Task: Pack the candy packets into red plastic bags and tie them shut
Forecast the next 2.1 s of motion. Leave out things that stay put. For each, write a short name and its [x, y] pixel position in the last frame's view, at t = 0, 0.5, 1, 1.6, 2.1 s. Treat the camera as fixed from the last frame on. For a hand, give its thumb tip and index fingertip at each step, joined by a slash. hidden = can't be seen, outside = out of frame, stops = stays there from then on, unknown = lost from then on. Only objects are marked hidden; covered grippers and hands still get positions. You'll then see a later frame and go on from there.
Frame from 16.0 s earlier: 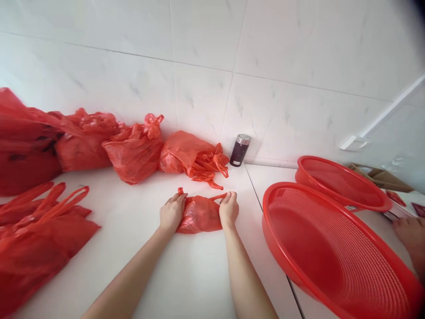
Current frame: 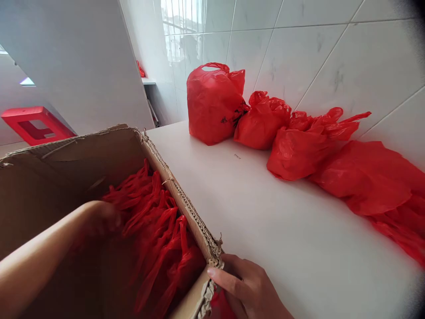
large cardboard box: [106, 226] [193, 221] hidden hidden hidden
right hand: [229, 282]/[209, 272] [239, 316]/[222, 285] outside outside unknown

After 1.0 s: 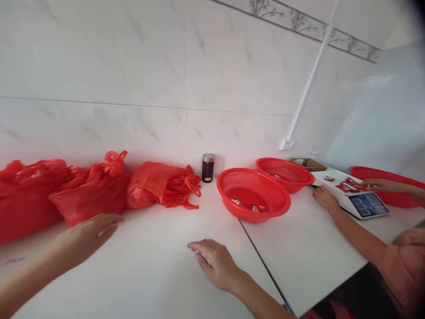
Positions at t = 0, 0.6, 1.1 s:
red plastic bag: hidden [190, 184] [201, 184]
left hand: [128, 221]/[133, 219] [165, 210]/[169, 205] [188, 213]/[188, 205]
right hand: [199, 255]/[187, 249] [192, 199]/[189, 192] [208, 183]/[207, 179]

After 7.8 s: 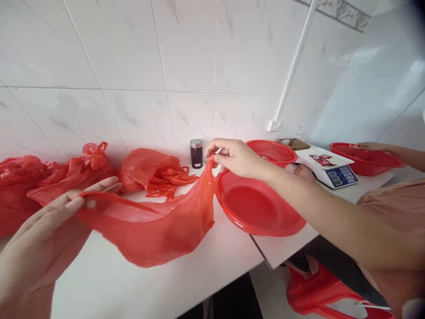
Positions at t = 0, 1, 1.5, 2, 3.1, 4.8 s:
red plastic bag: [159, 229] hidden hidden [131, 241] [155, 240] outside
right hand: [214, 159]/[207, 162] [161, 208]/[159, 204] [165, 210]/[159, 214] [192, 202]/[191, 212] [196, 204]/[193, 207] unknown

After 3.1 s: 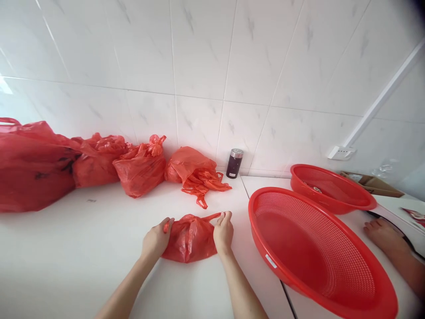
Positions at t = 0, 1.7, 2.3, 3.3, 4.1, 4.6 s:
red plastic bag: [191, 239] [21, 237] stops
empty red plastic bag: hidden hidden hidden [218, 182] [202, 233] [186, 237]
left hand: [173, 219]/[172, 229] [57, 216]/[54, 217] [209, 197]/[209, 189] [207, 192]/[204, 185] [202, 239]/[203, 235] [154, 220]/[156, 218]

